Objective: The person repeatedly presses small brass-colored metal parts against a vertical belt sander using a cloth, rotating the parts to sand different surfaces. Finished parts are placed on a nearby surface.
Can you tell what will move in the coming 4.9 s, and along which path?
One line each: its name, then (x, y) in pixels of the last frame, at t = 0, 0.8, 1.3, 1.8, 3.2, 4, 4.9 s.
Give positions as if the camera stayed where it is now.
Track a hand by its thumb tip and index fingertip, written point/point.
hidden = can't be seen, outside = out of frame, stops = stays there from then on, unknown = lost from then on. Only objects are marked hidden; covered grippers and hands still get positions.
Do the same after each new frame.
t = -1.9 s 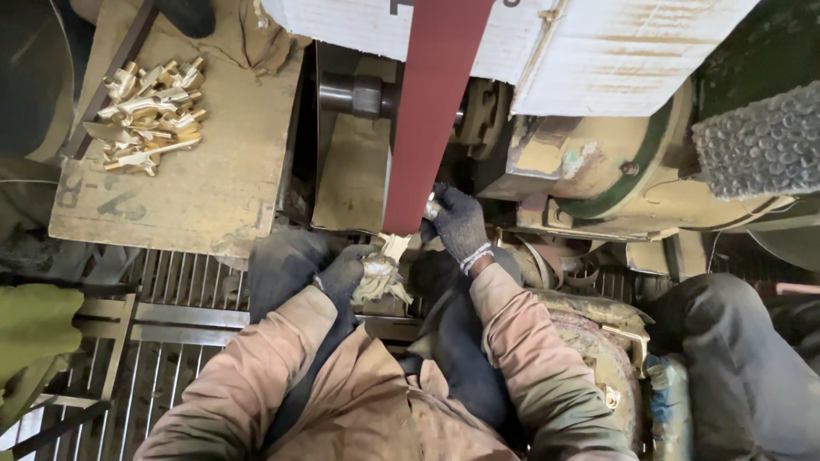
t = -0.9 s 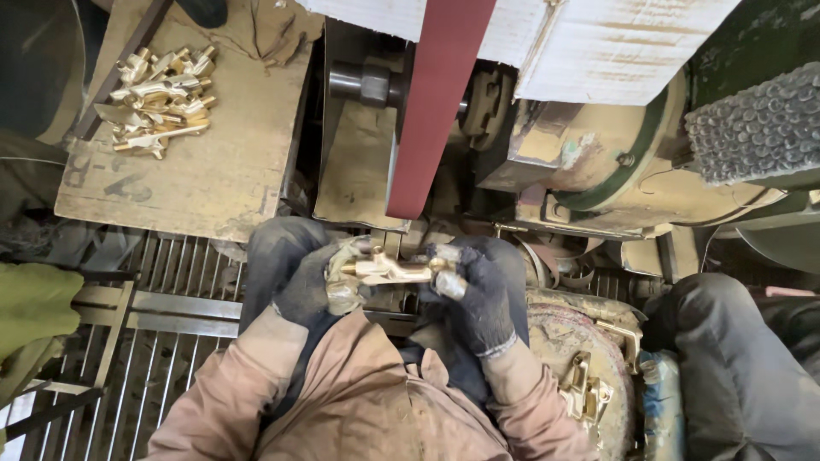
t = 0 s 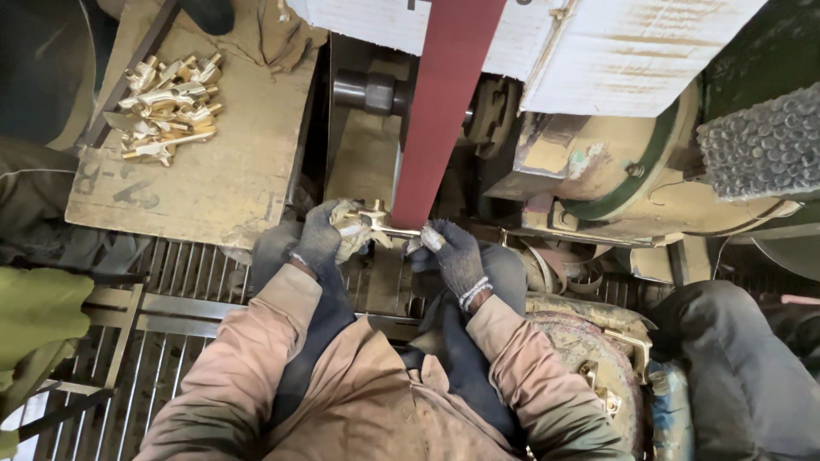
brass metal part: (386, 225) (388, 221) (388, 225) (382, 228) (430, 341) (410, 318) (411, 234)
crumpled yellowish cloth: (348, 230) (355, 227) (351, 226) (355, 231) (275, 299) (357, 314) (370, 246)
left hand: (373, 213)/(370, 194) (371, 207)/(374, 195) (367, 210)/(370, 196) (366, 205)/(372, 204) (295, 314)/(271, 266) (375, 336)/(380, 290) (390, 240)/(393, 228)
right hand: (423, 224)/(414, 226) (426, 218)/(418, 218) (422, 237)/(417, 223) (414, 232)/(410, 234) (446, 309)/(419, 319) (432, 342)/(430, 296) (433, 243)/(433, 220)

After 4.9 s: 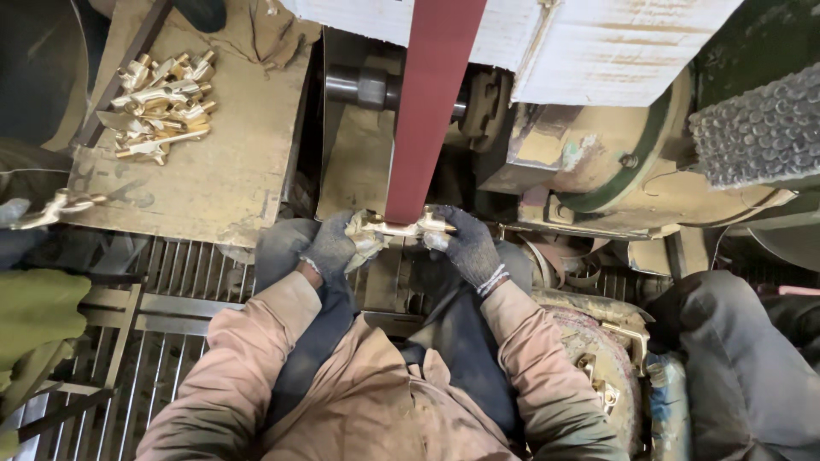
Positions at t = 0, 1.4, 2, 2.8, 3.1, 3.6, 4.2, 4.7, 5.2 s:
brass metal part: (405, 228) (403, 222) (406, 225) (424, 260) (427, 236) (420, 235) (408, 224) (407, 295) (560, 323)
crumpled yellowish cloth: (364, 241) (372, 238) (378, 241) (376, 267) (383, 247) (371, 248) (370, 240) (365, 280) (376, 269)
left hand: (384, 235)/(387, 222) (382, 215)/(392, 207) (391, 225)/(396, 224) (392, 273)/(401, 254) (398, 234)/(408, 232) (383, 240)/(389, 227) (377, 224)/(386, 212) (383, 287)/(396, 264) (387, 273)/(393, 255)
right hand: (427, 236)/(427, 214) (434, 215)/(428, 211) (440, 209)/(432, 219) (458, 273)/(460, 249) (452, 242)/(450, 226) (444, 244)/(443, 221) (436, 218)/(428, 211) (422, 341)/(414, 300) (561, 362)/(558, 339)

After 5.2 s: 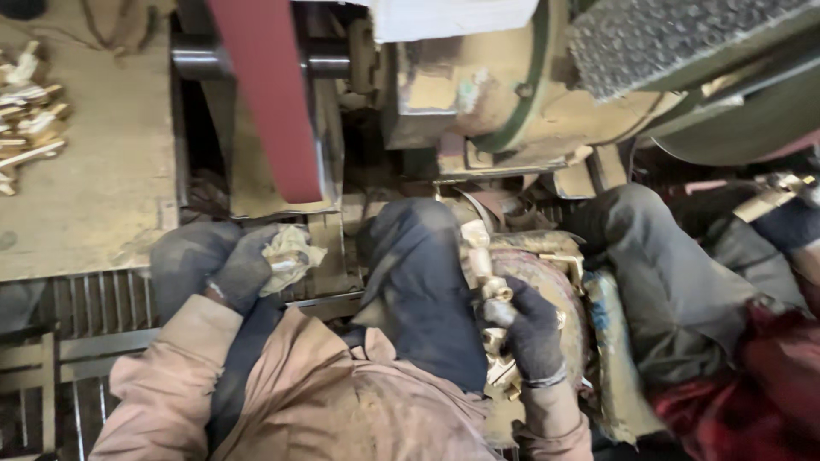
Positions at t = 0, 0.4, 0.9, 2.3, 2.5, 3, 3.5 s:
brass metal part: (486, 269) (560, 335) (562, 325) hidden hidden hidden hidden
crumpled yellowish cloth: (291, 257) (296, 258) (301, 260) outside outside (16, 271) (76, 391)
brass metal part: (18, 161) (18, 161) (18, 161) (18, 161) (14, 159) (59, 222) (136, 303)
left hand: (304, 259)/(307, 239) (307, 261)/(312, 237) (309, 266)/(320, 239) outside outside (19, 259)/(7, 238) (82, 376)/(92, 338)
right hand: (492, 307)/(487, 285) (567, 356)/(574, 346) (570, 330)/(576, 314) (367, 222)/(363, 201) (368, 219)/(366, 198) (377, 231)/(376, 210) (371, 249)/(374, 228)

